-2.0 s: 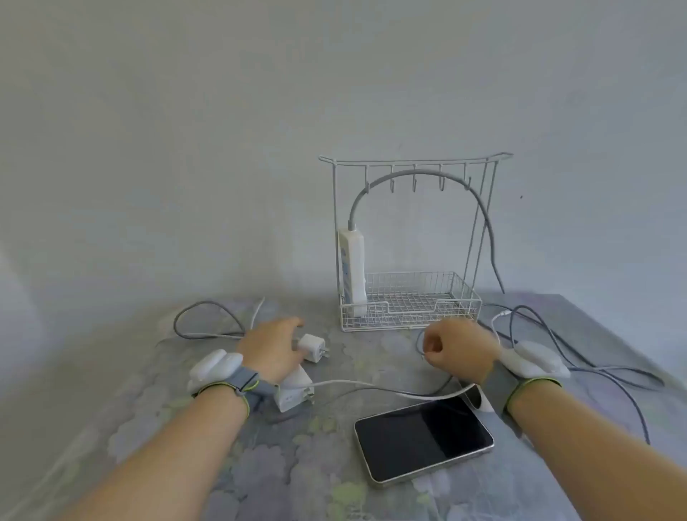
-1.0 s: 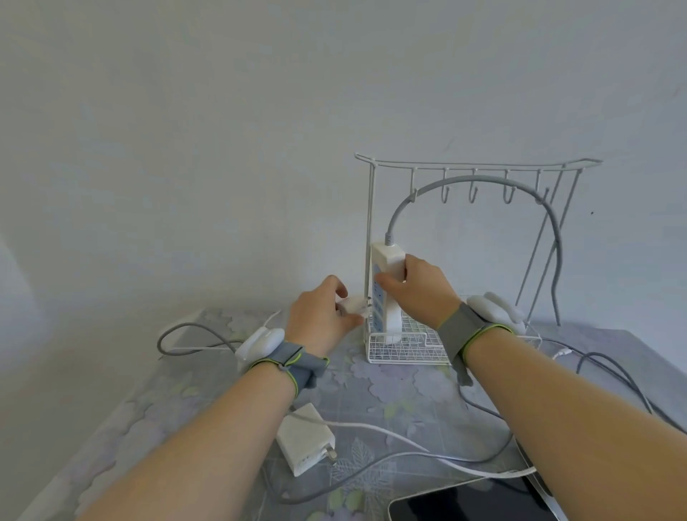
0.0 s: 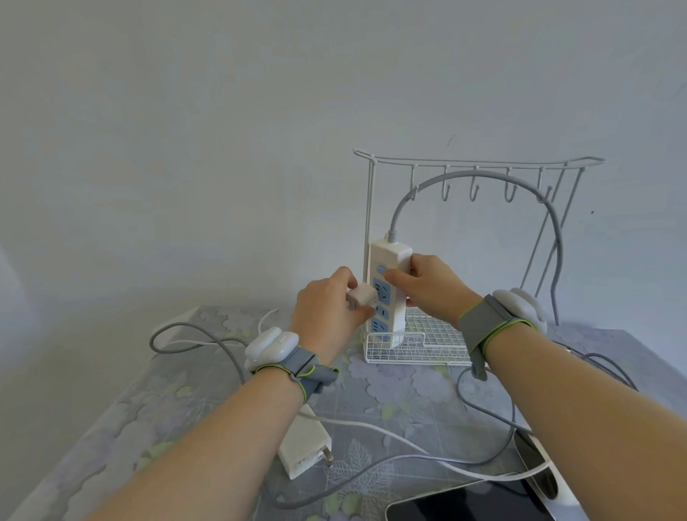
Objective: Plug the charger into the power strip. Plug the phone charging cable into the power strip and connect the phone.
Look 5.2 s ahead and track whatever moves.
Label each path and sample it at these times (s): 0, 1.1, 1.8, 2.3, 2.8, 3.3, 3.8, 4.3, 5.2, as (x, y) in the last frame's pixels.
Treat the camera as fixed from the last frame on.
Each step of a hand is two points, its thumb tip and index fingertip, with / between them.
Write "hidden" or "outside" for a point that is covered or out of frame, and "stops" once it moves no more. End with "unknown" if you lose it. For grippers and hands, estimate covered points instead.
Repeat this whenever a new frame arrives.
small white charger: (363, 295) (378, 297) (404, 318) stops
white power strip: (389, 292) (400, 296) (426, 311) stops
white charging cable: (391, 434) (391, 434) (337, 329) (367, 339) (345, 300) (356, 270) (364, 277) (410, 258) (446, 282)
left hand: (376, 301)/(353, 281) (375, 323)/(353, 285) (316, 351)/(330, 355) (361, 347)/(370, 354) (301, 334)/(311, 346) (311, 322)/(319, 327) (349, 291)/(357, 308) (327, 321)/(332, 330) (356, 320)/(357, 333)
right hand: (379, 269)/(392, 278) (389, 274)/(399, 283) (421, 319)/(406, 327) (382, 357)/(375, 355) (385, 322)/(391, 332) (412, 239)/(409, 263) (380, 274)/(392, 287) (523, 206)/(515, 231) (554, 258)/(543, 266)

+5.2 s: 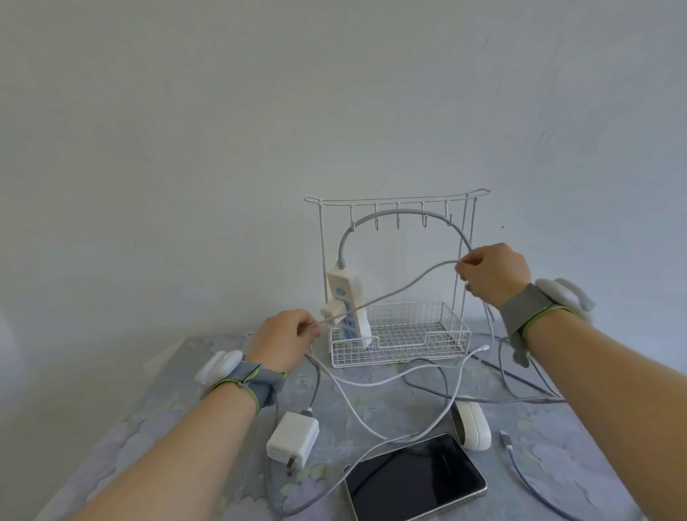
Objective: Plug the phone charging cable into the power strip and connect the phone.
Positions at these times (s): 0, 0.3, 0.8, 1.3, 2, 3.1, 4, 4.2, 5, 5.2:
white charging cable: (392, 293) (357, 305) (357, 263) (341, 297) (354, 285) (354, 267) (349, 259) (363, 240) (352, 269) (365, 242)
left hand: (317, 328)/(317, 338) (334, 312)/(337, 325) (312, 319)/(313, 329) (334, 305)/(339, 318) (325, 311)/(323, 327) (322, 313)/(324, 301) (342, 251)/(352, 270) (328, 255)/(337, 274) (338, 266)/(350, 278) (325, 269)/(336, 282)
right hand: (460, 265)/(454, 272) (372, 313)/(361, 295) (415, 249)/(407, 256) (344, 284)/(333, 283) (384, 289)/(367, 272) (387, 232)/(377, 241) (360, 254)/(336, 243) (399, 230)/(387, 234) (364, 279)/(351, 271) (408, 237)/(402, 241)

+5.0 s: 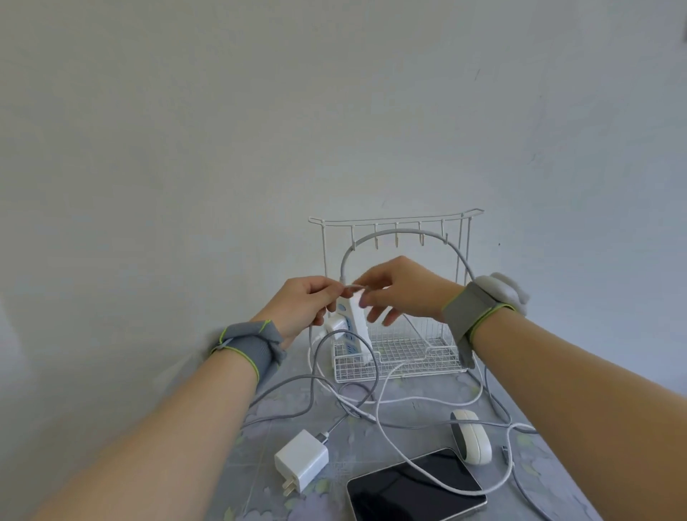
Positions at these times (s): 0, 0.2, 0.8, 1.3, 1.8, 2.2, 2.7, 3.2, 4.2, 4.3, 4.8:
black-screen smartphone: (415, 489) (415, 489) (415, 489) (415, 489) (415, 489) (420, 496) (355, 357) (318, 339) (342, 332) (342, 332) (349, 334)
white charging cable: (353, 287) (366, 261) (364, 296) (379, 331) (429, 389) (431, 388) (427, 390) (422, 397) stops
left hand: (340, 284)/(351, 295) (328, 287)/(339, 300) (348, 299)/(358, 312) (370, 342)/(358, 334) (421, 473)/(396, 436) outside/(408, 466) (385, 361)/(370, 361) (308, 309)/(337, 317) (353, 360)/(339, 308) (352, 360)/(338, 309) (356, 358)/(345, 308)
right hand: (365, 297)/(353, 289) (406, 256)/(401, 260) (384, 289)/(380, 294) (394, 325)/(387, 330) (425, 347)/(429, 359) (428, 363)/(446, 382) (424, 317)/(414, 321) (375, 328)/(374, 340) (384, 307)/(380, 318) (383, 307)/(380, 319) (387, 311)/(386, 320)

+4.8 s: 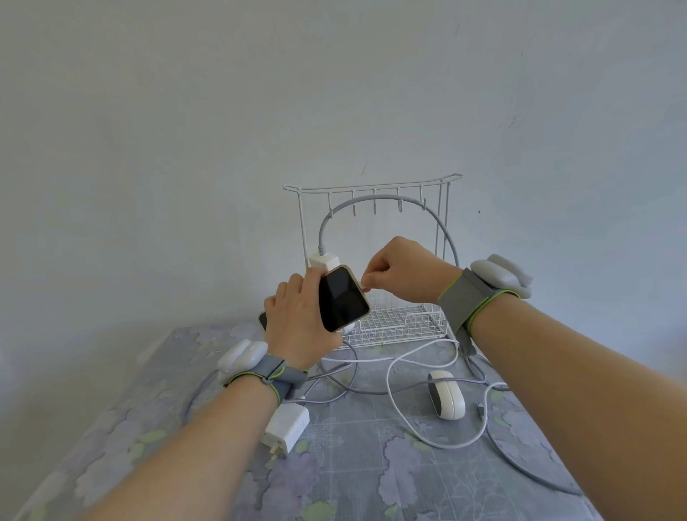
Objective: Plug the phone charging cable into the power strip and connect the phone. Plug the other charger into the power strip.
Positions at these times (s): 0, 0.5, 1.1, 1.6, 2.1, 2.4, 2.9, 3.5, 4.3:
black-screen smartphone: (327, 302) (348, 304) (382, 302) (410, 298) (411, 306) (405, 307) (407, 308) (402, 310) hidden
left hand: (334, 324)/(322, 276) (356, 334)/(351, 277) (366, 333)/(362, 281) (355, 323)/(363, 313) (360, 345)/(369, 346) (359, 347)/(368, 348) (362, 349)/(369, 352) (278, 327)/(289, 328) (277, 450)/(307, 402)
right hand: (363, 276)/(362, 285) (373, 278)/(375, 289) (411, 279)/(411, 289) (440, 292)/(440, 295) (437, 306)/(434, 308) (438, 310)/(433, 306) (434, 310)/(432, 307) (427, 294)/(422, 300) (361, 326)/(357, 332)

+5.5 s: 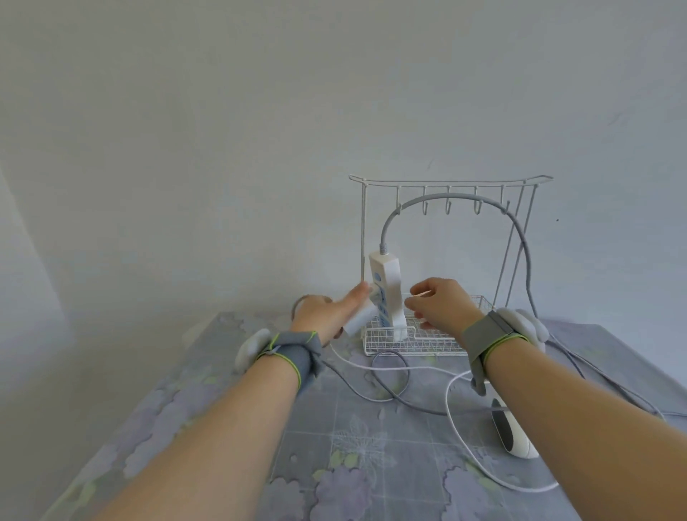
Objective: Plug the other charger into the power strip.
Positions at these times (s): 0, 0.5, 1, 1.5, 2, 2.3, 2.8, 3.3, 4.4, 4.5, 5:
large white charger: (361, 316) (357, 327) (357, 321) (354, 309) (364, 304) (368, 305) (377, 307) (376, 307) (379, 305) (379, 313) (371, 323)
white power strip: (388, 295) (390, 293) (387, 275) (385, 274) (386, 275) (388, 274) (395, 274) (398, 274) (401, 274) (400, 278) (396, 284)
left hand: (366, 283)/(345, 320) (359, 331)/(342, 318) (356, 318)/(342, 317) (337, 322)/(345, 307) (330, 313)/(344, 307) (337, 314)/(350, 307) (351, 318)/(361, 308) (368, 324)/(355, 293) (387, 316)/(362, 285) (375, 328)/(354, 293) (325, 328)/(334, 329)
right hand: (407, 300)/(409, 294) (382, 297)/(390, 295) (380, 272)/(380, 273) (379, 274)/(378, 274) (380, 274)/(379, 276) (380, 273)/(382, 275) (382, 272)/(390, 278) (382, 266)/(392, 283) (387, 271)/(393, 279) (389, 277)/(396, 285) (415, 306)/(411, 312)

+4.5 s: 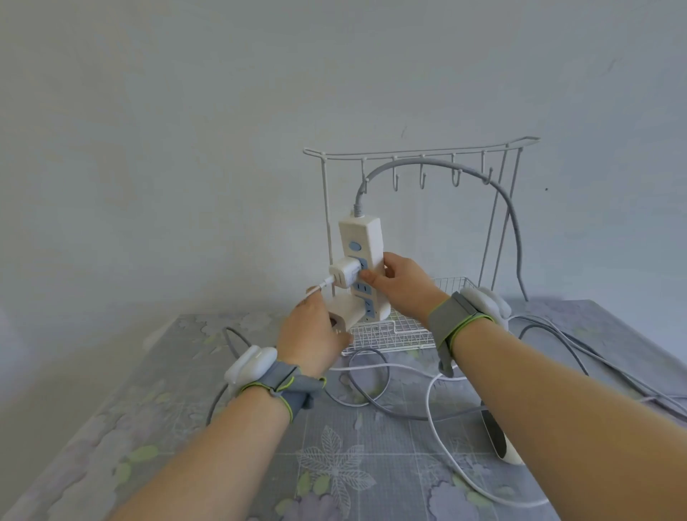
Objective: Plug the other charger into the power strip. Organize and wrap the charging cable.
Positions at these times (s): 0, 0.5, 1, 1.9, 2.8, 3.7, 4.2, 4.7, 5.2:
large white charger: (347, 309) (330, 328) stops
gray charging cable: (368, 400) (368, 400) (283, 364) (289, 385) (378, 300) (374, 242) (348, 315) (353, 263) (376, 266)
left hand: (347, 324)/(322, 286) (287, 331)/(297, 331) (278, 347)/(276, 356) (290, 344)/(288, 371) (357, 294)/(360, 303) (351, 213)/(359, 226) (273, 308)/(282, 311) (320, 278)/(334, 242) (256, 284)/(253, 291)
right hand: (359, 266)/(368, 274) (390, 297)/(386, 304) (351, 343)/(334, 352) (343, 347)/(338, 343) (401, 314)/(392, 310) (397, 230)/(384, 229) (451, 270)/(450, 271) (386, 253)/(382, 268) (480, 281)/(484, 291)

